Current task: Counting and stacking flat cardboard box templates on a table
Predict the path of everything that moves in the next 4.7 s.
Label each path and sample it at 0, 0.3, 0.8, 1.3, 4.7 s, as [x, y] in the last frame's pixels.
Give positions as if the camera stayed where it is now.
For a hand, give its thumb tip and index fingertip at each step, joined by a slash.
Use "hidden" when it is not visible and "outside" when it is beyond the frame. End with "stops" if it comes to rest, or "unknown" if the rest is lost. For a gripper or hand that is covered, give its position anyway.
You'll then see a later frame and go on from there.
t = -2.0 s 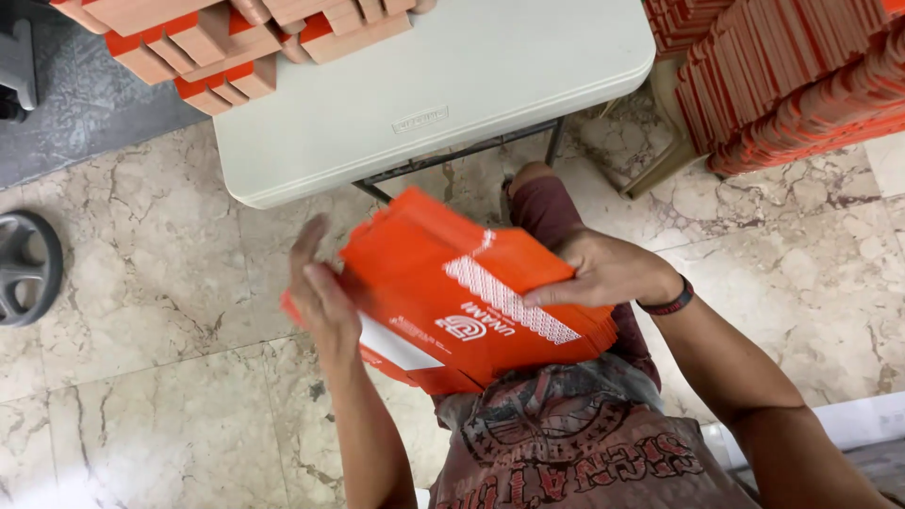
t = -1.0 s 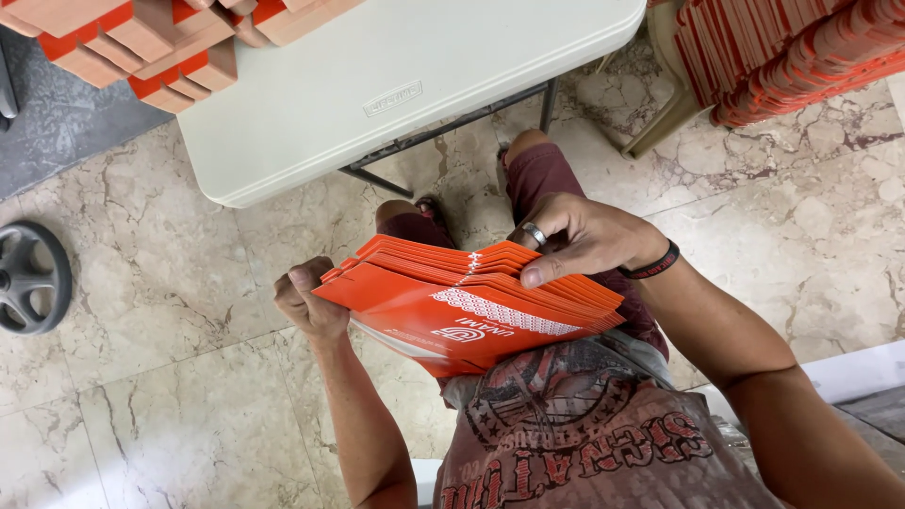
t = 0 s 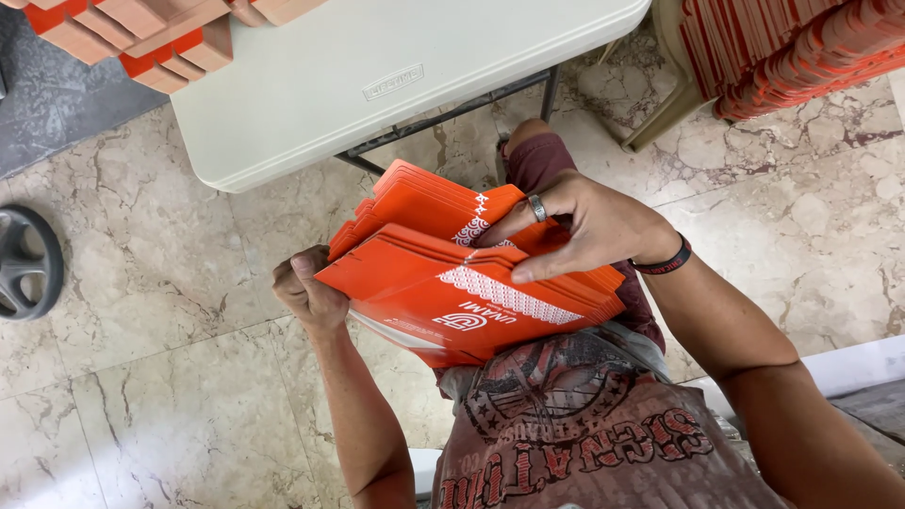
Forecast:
bundle of red box templates: [460, 280] [460, 276] [432, 301] [420, 266] [65, 36]
few red box templates: hidden hidden hidden [391, 382] outside
left hand: [298, 259]/[332, 295] [302, 258]/[337, 293] [328, 229]/[368, 252] [371, 246]/[382, 240] [60, 251]/[66, 316]
right hand: [514, 282]/[481, 242] [514, 267]/[483, 239] [550, 238]/[521, 220] [528, 330]/[513, 317] outside

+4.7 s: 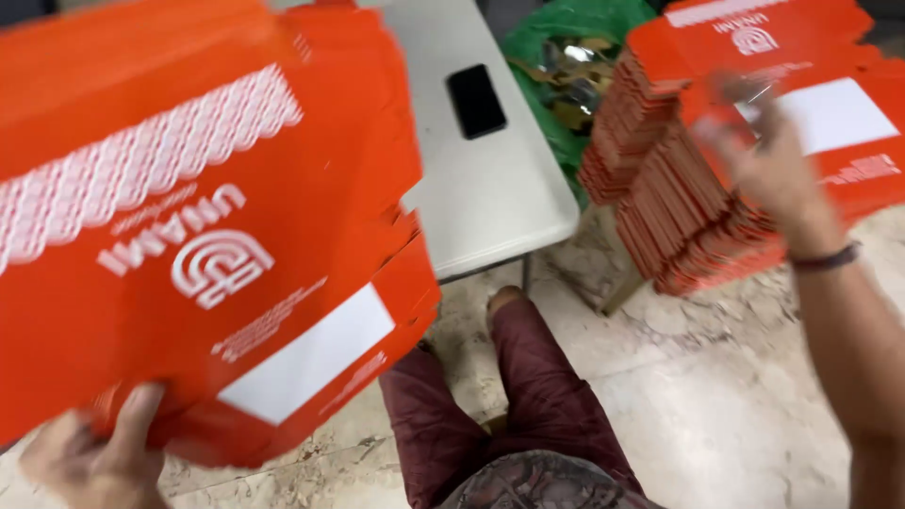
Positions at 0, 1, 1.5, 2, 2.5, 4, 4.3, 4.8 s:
bundle of red box templates: [212, 240] [347, 167] [388, 155] [385, 171] [388, 156] [256, 103] [251, 102] [246, 104]
left hand: [152, 375]/[135, 429] [228, 172]/[224, 182] [243, 151]/[204, 54] [243, 220]/[195, 198] [252, 235]/[226, 216] [162, 210]/[149, 216] [163, 200]/[156, 206] [154, 199]/[151, 203]
right hand: [700, 129]/[720, 88] [491, 120]/[498, 22] [501, 162]/[499, 135] [503, 145]/[520, 99] [509, 125]/[514, 94] [395, 146]/[415, 127] [389, 141]/[416, 140] [378, 143]/[413, 140]

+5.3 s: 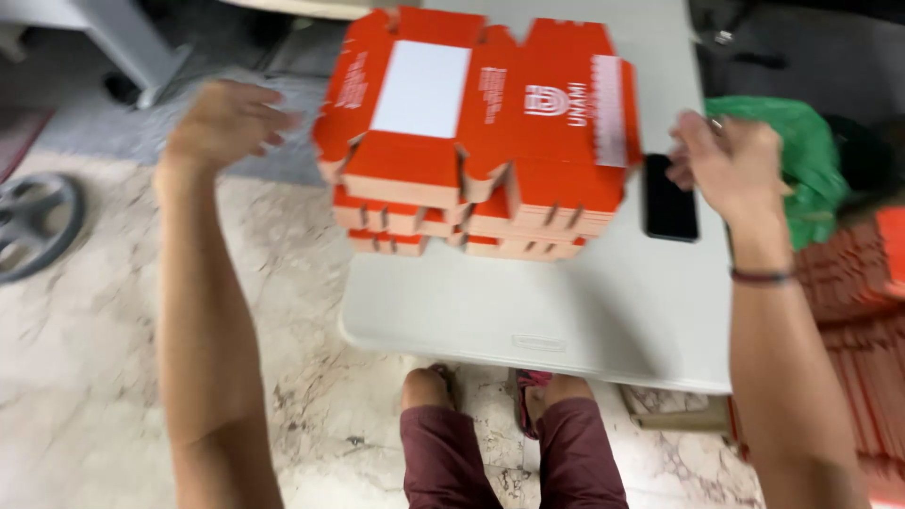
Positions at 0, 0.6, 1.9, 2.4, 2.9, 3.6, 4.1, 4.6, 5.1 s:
left hand: [294, 123]/[284, 103] [349, 59]/[334, 64] [298, 368]/[274, 356] [398, 370]/[375, 357] [432, 384]/[415, 366] outside outside outside outside
right hand: [685, 115]/[674, 142] [606, 100]/[638, 117] [539, 143]/[535, 145] [531, 331]/[535, 331] [548, 356]/[545, 360] outside outside outside outside

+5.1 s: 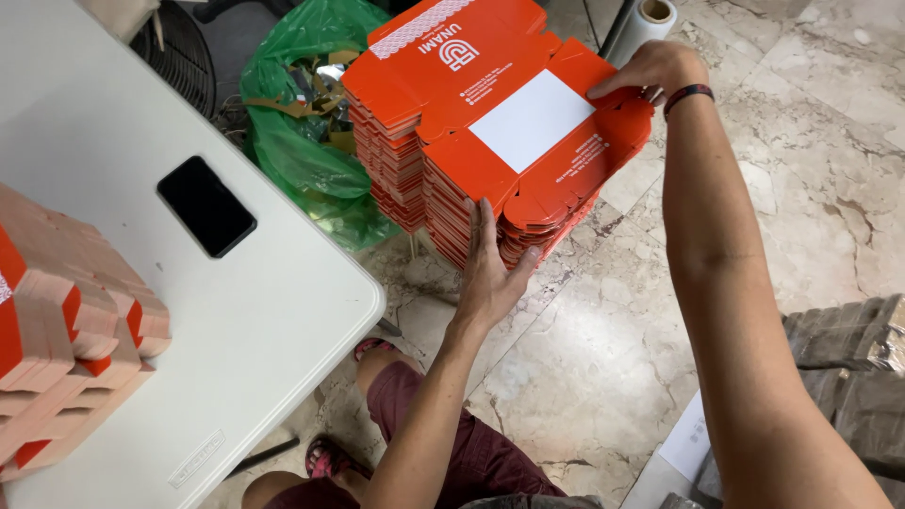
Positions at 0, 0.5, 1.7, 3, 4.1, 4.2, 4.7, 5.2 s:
bundle of red box templates: [502, 102] [505, 100] [522, 98] [532, 211] [116, 313] [108, 308] [116, 327] [128, 306]
left hand: [533, 247]/[479, 200] [525, 251]/[472, 198] [294, 279]/[312, 257] [302, 336]/[272, 307] outside outside outside outside
right hand: [590, 93]/[623, 84] [596, 83]/[625, 72] [636, 90]/[621, 99] [657, 276]/[636, 193] [135, 295]/[111, 239] [155, 269]/[141, 215] [172, 251]/[175, 193] [148, 258]/[142, 196]

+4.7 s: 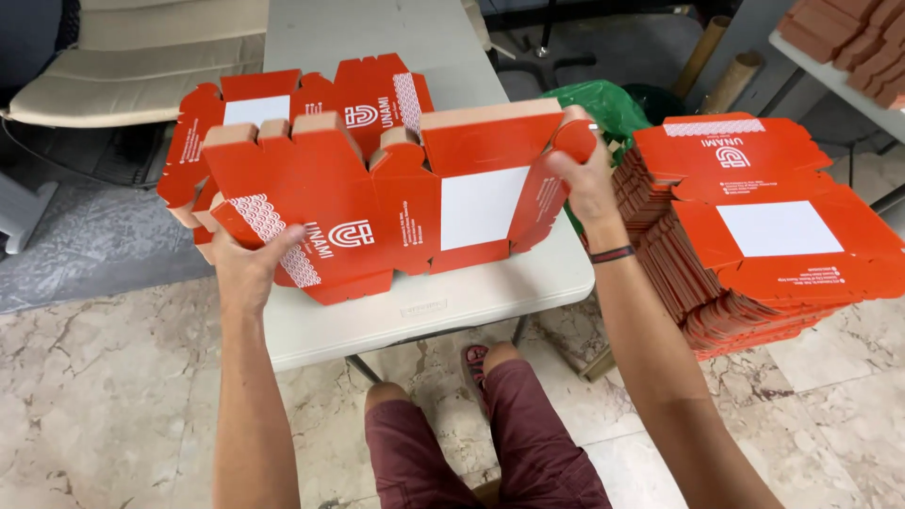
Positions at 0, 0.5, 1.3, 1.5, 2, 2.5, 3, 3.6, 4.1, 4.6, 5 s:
bundle of red box templates: [410, 205] [413, 198] [411, 211] [408, 211] [393, 196] [392, 212] [431, 496] [429, 485] [433, 495] [422, 505] outside
left hand: [305, 222]/[254, 183] [308, 228]/[273, 207] [306, 242]/[274, 218] [305, 247]/[266, 207] [302, 231]/[271, 209] [306, 280]/[289, 298] outside outside outside/[284, 503] [364, 459]/[384, 458] [342, 430]/[360, 460]
right hand: [537, 159]/[555, 130] [534, 153]/[548, 121] [530, 152]/[553, 111] [527, 159]/[548, 111] [513, 172]/[527, 142] [513, 192]/[538, 211] [495, 410]/[530, 415] [400, 369]/[423, 375] [400, 382]/[440, 382] [397, 487]/[432, 437] [375, 481]/[415, 448]

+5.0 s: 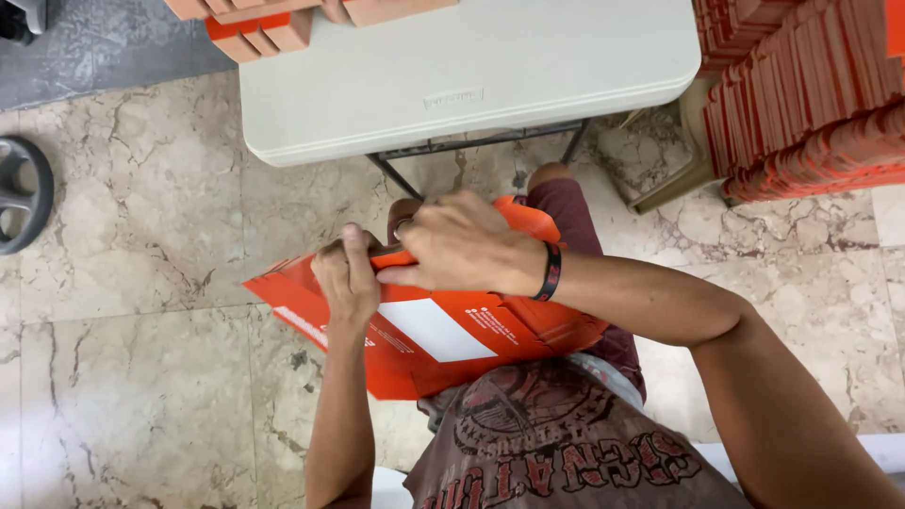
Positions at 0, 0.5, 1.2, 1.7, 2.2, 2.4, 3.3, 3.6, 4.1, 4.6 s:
bundle of red box templates: [431, 314] [451, 320] [455, 318] [459, 316] [454, 309] [455, 307] [453, 307] [453, 309] [444, 308] [443, 305]
left hand: [352, 232]/[377, 263] [357, 239]/[381, 277] [335, 265]/[369, 304] [334, 270]/[368, 307] [331, 268]/[362, 301] [332, 268]/[363, 304] [335, 267]/[354, 304] [335, 267]/[355, 305] [336, 264]/[364, 300] [337, 263]/[364, 298]
right hand: [387, 284]/[432, 257] [426, 312]/[453, 262] [549, 321]/[526, 309] [544, 311]/[521, 296] [544, 328]/[508, 276] [538, 318]/[510, 276] [531, 340]/[499, 285] [533, 335]/[498, 282] [523, 329]/[494, 287] [523, 329]/[499, 282]

